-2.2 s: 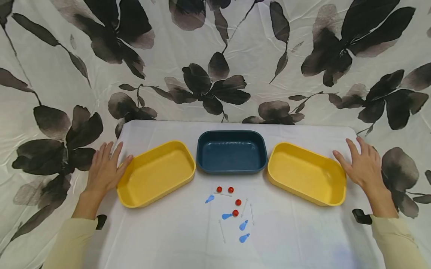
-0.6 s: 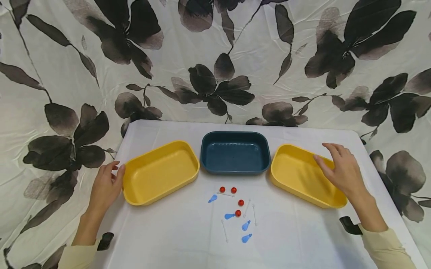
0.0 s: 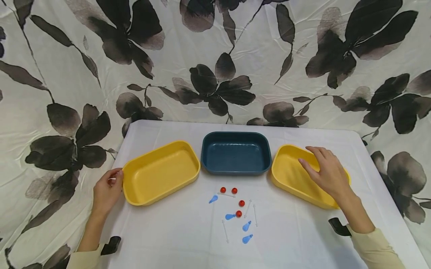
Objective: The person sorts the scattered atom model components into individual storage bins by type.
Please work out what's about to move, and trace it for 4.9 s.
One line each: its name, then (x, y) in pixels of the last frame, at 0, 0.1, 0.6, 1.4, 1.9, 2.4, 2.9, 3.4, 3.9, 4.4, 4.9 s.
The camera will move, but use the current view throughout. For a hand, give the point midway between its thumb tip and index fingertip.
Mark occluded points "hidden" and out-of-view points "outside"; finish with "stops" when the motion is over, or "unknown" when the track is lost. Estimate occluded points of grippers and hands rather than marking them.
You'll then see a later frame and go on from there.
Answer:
red atom ball: (242, 203) (242, 203) (242, 203) (242, 203) (242, 203) (242, 203) (242, 203) (239, 199) (229, 187) (217, 175) (207, 164)
right hand: (296, 155) (293, 155) (282, 158) (259, 168) (247, 175) (237, 187) (232, 202) (229, 201) (220, 189) (209, 176) (199, 167)

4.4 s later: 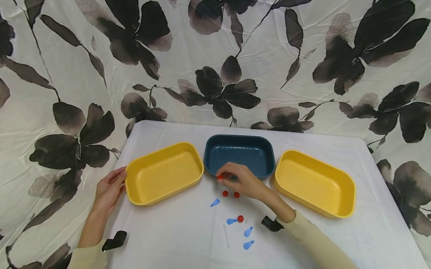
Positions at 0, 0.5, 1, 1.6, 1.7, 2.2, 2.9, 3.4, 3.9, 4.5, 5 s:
red atom ball: (220, 178) (211, 167) (202, 164) (190, 165) (188, 166) (185, 170) hidden hidden hidden (194, 179) (194, 179)
right hand: (212, 179) (203, 169) (194, 165) (183, 166) (181, 167) (177, 172) (178, 181) (179, 179) (180, 175) (188, 171) (196, 174)

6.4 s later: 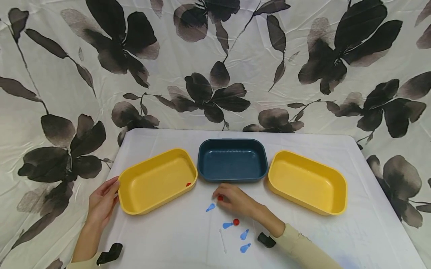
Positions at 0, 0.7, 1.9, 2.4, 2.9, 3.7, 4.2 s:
red atom ball: (220, 198) (216, 196) (191, 182) (181, 179) (178, 179) hidden hidden
right hand: (209, 199) (207, 198) (182, 186) (171, 183) (167, 184) (168, 187) (170, 189)

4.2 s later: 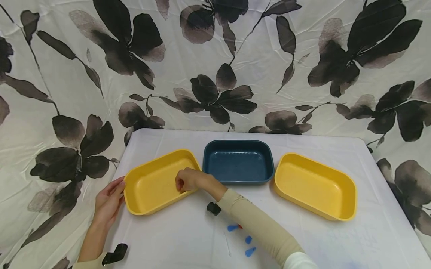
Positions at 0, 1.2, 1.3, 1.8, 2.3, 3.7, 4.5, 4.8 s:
red atom ball: hidden hidden hidden hidden (237, 204) hidden (234, 199) (230, 196)
right hand: (175, 191) (177, 185) (178, 184) (189, 182) (202, 183) (227, 199) (226, 200) (222, 197)

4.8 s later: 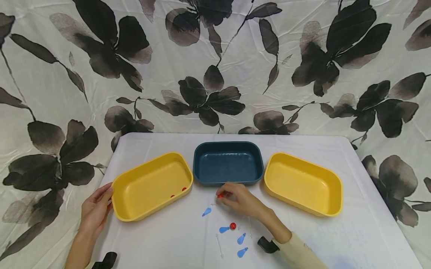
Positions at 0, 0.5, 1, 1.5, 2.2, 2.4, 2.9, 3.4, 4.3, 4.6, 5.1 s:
red atom ball: (220, 196) (211, 189) (201, 180) (192, 175) (175, 176) (171, 178) (168, 183) hidden hidden (164, 199) (164, 199)
right hand: (212, 198) (203, 191) (193, 183) (184, 178) (168, 178) (165, 180) (161, 186) (161, 192) (161, 195) (162, 193) (162, 191)

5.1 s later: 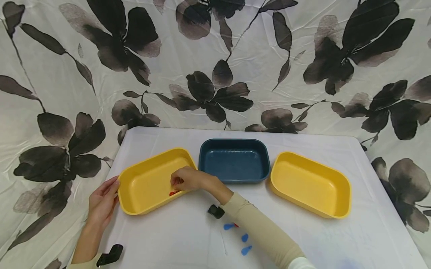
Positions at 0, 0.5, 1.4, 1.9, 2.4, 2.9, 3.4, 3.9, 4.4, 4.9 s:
red atom ball: (236, 226) (236, 226) (236, 226) (236, 226) (236, 226) (236, 226) (236, 226) (236, 226) (239, 222) (236, 211)
right hand: (168, 186) (172, 183) (188, 181) (199, 183) (210, 190) (220, 198) (227, 210) (231, 221) (231, 222) (229, 211)

